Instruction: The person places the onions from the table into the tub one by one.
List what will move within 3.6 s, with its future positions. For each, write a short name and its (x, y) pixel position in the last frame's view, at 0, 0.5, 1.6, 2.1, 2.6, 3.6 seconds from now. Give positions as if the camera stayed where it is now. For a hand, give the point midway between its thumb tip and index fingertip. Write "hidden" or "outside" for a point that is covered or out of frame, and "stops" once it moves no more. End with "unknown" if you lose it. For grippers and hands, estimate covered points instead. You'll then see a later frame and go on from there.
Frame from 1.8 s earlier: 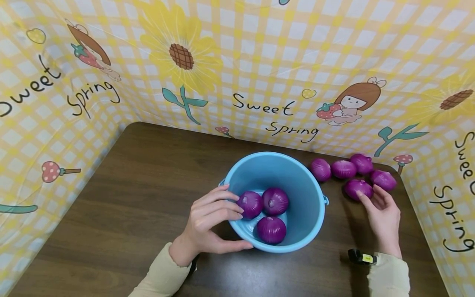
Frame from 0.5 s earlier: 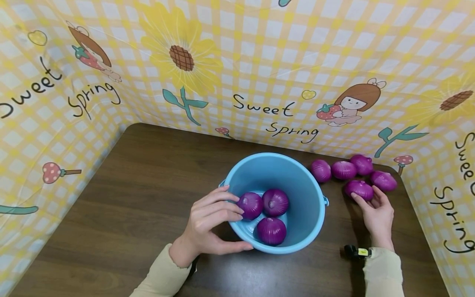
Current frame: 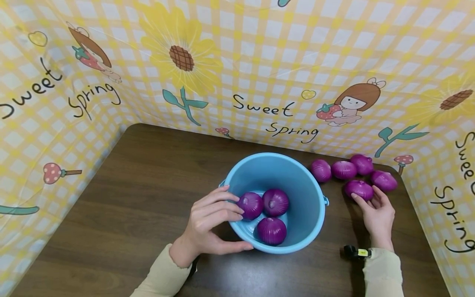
purple onion: (358, 191) (359, 190) (364, 184) (366, 178) (367, 173) (368, 169)
right hand: (354, 188) (354, 188) (359, 183) (360, 179) (361, 175) (363, 172)

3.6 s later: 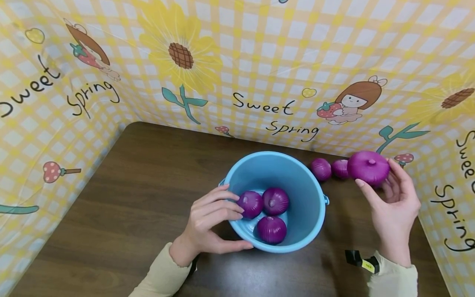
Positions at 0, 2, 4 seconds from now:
purple onion: (368, 168) (354, 172) (303, 192)
right hand: (364, 171) (349, 177) (299, 196)

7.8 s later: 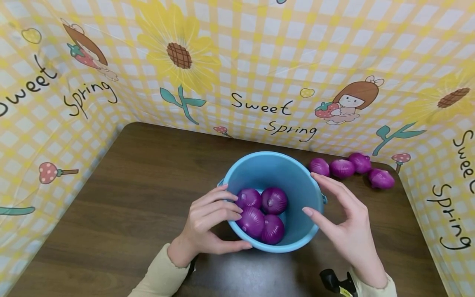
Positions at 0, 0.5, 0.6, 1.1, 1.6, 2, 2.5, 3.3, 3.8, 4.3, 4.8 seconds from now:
right hand: (301, 192) (311, 186) (314, 184) (330, 174) (342, 168) (345, 161) (346, 152) (340, 146) (334, 148) (326, 152) (318, 154)

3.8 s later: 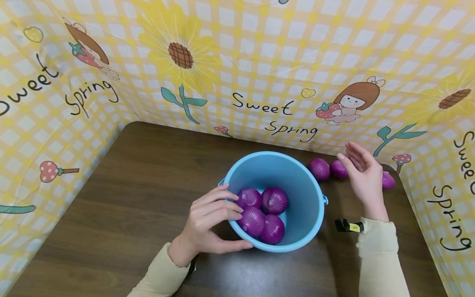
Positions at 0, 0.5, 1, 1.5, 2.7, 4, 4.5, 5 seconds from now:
right hand: (335, 149) (327, 152) (319, 155) (313, 159) (307, 168) stops

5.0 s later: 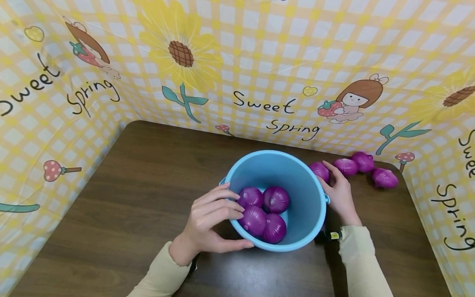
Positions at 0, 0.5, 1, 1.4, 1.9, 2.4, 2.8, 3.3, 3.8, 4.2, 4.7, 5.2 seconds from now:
purple onion: (318, 172) (321, 170) (325, 169) (325, 167) (326, 166) (328, 164) (330, 162) (332, 160) (335, 160) (336, 162) (333, 165) (329, 169)
right hand: (310, 168) (313, 165) (315, 163) (315, 163) (317, 162) (320, 160) (321, 158) (323, 158) (326, 159) (326, 161) (324, 166) (318, 168)

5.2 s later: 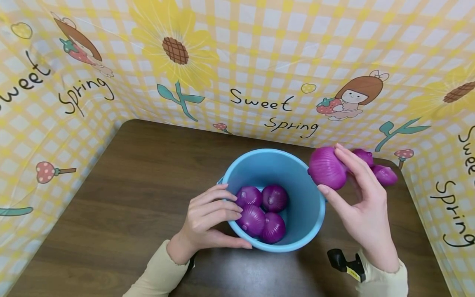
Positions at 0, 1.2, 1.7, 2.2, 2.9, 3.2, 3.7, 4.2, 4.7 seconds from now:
purple onion: (328, 168) (299, 184) (293, 190) (290, 192) (277, 209) stops
right hand: (317, 168) (287, 186) (282, 190) (277, 192) (288, 188) (289, 186) (294, 184) (298, 181) (307, 178)

